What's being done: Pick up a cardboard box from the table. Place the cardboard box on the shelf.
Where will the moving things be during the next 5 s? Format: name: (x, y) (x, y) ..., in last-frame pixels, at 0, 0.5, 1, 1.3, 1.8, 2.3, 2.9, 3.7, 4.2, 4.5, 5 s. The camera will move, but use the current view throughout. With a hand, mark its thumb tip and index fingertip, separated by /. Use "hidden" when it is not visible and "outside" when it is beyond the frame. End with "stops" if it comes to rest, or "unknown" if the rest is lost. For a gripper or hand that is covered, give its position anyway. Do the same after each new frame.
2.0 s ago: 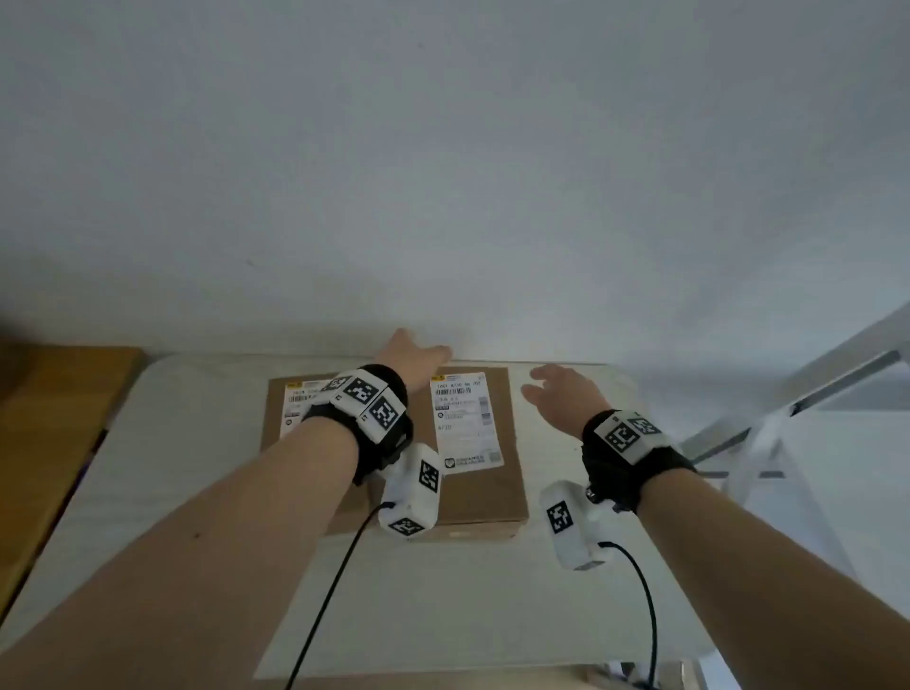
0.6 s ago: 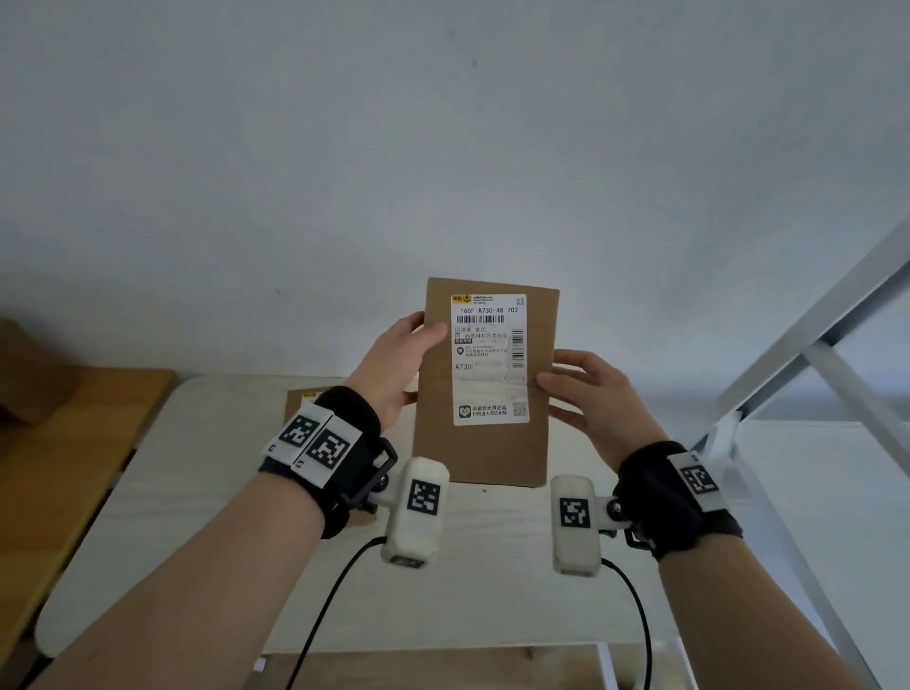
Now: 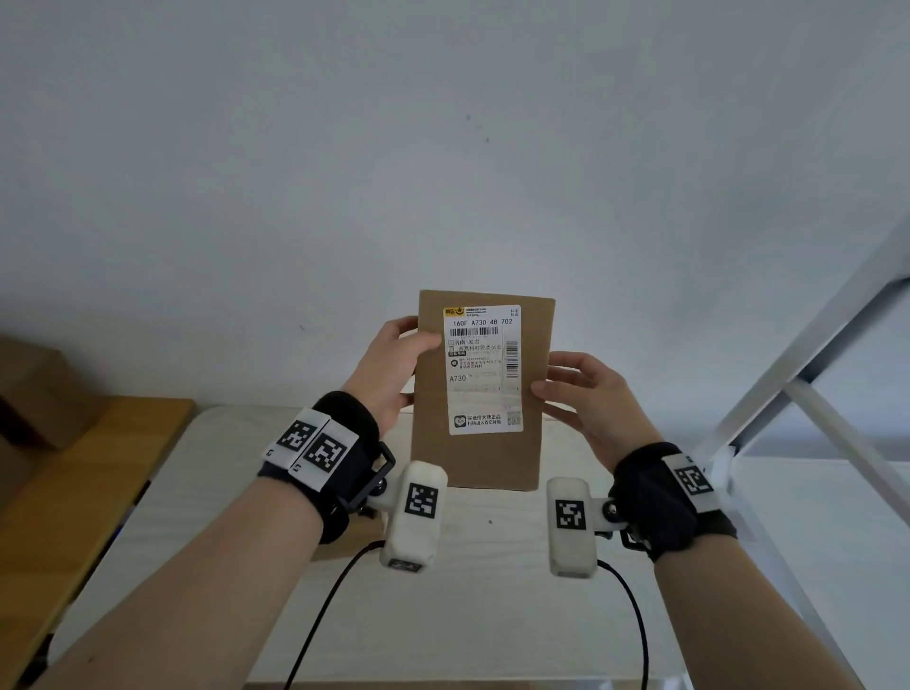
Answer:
brown cardboard box with shipping label: (482, 390) (517, 387) (595, 443) (704, 548) outside hidden hidden hidden hidden hidden outside
left hand: (437, 337)/(435, 320) (467, 354)/(458, 322) (566, 423)/(548, 362) (644, 520)/(634, 424) outside unknown
right hand: (533, 390)/(537, 364) (564, 380)/(566, 354) (661, 437)/(653, 406) (790, 565)/(788, 503) unknown

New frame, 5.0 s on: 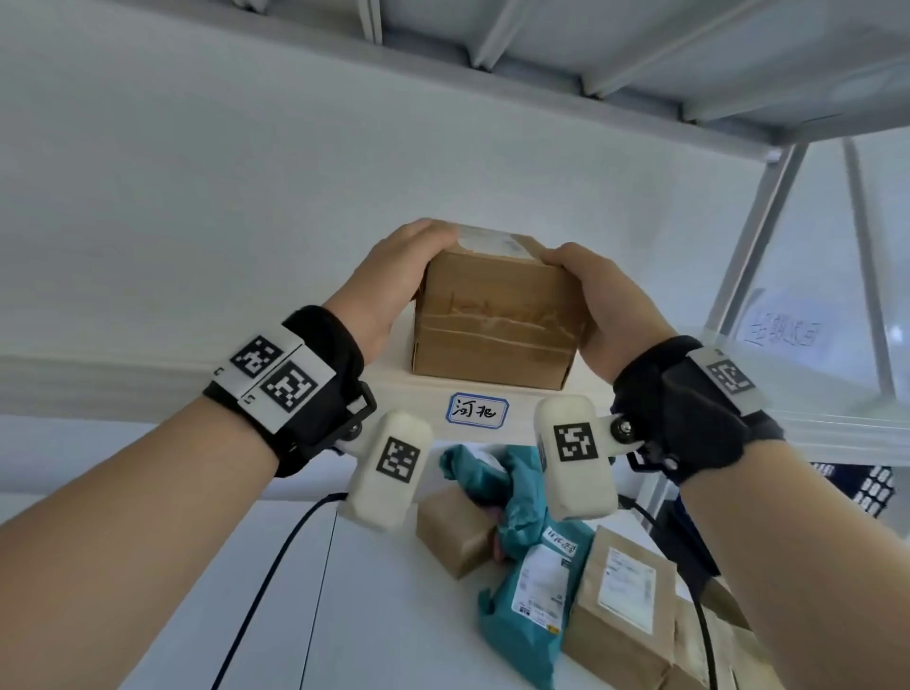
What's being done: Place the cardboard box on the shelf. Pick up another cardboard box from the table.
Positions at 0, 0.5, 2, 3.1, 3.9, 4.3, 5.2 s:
brown cardboard box with shipping label: (498, 306) (506, 314) (424, 346) hidden hidden hidden hidden
left hand: (462, 230)/(469, 256) (473, 234)/(470, 259) outside unknown
right hand: (537, 252)/(531, 261) (553, 260)/(543, 274) outside unknown

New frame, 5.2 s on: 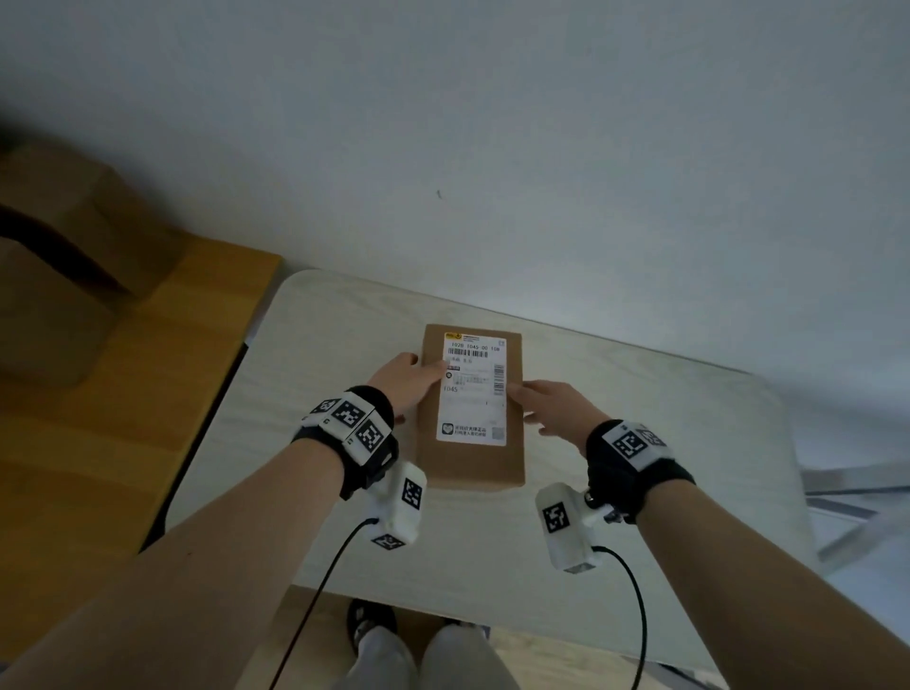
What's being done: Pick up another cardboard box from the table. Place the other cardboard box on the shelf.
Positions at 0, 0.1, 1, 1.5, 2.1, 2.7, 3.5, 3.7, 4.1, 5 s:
brown cardboard box with shipping label: (472, 405) (472, 404) (554, 315) (753, 236) (824, 239) (830, 223) (766, 347) (745, 398) outside hidden
left hand: (447, 358)/(421, 359) (449, 357)/(432, 369) (507, 198)/(480, 211) outside/(596, 6) outside outside (696, 192)/(662, 200) (694, 282)/(645, 246) outside/(901, 395) unknown
right hand: (507, 383)/(508, 394) (503, 383)/(505, 392) (620, 286)/(620, 255) (851, 149)/(859, 127) outside outside (821, 316)/(794, 251) (800, 369)/(778, 300) outside unknown

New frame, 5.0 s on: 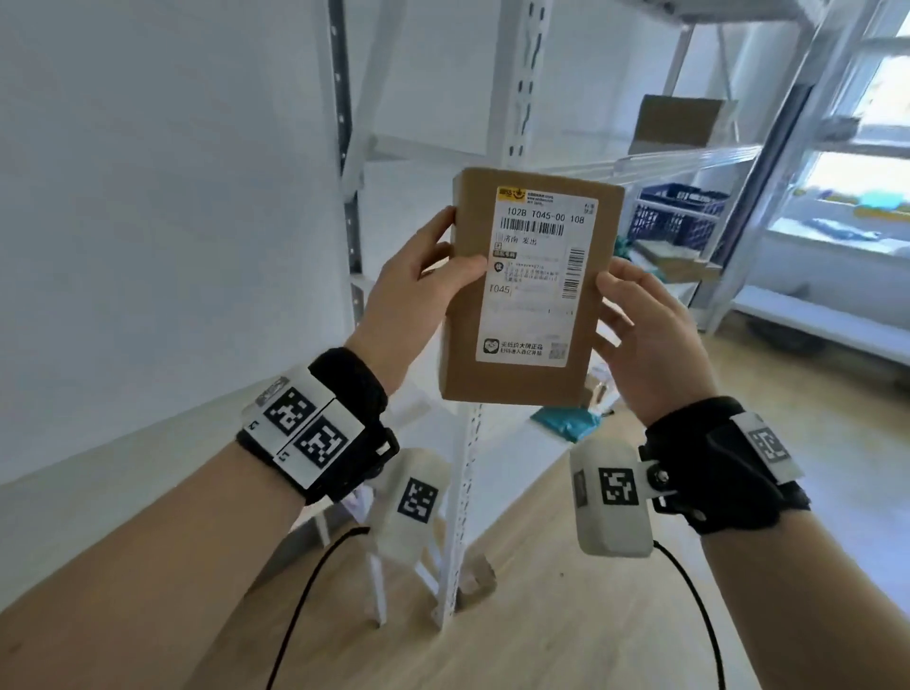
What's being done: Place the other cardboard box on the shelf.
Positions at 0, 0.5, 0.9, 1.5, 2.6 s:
brown cardboard box with shipping label: (529, 287) (736, 150) (716, 83) (638, 68) (584, 121)
left hand: (478, 254)/(470, 205) (719, 135)/(686, 82) (688, 96)/(677, 80) (647, 50)/(636, 32) (585, 76)/(576, 96)
right hand: (596, 283)/(588, 267) (784, 176)/(791, 117) (729, 121)/(746, 68) (661, 51)/(649, 44) (598, 83)/(587, 98)

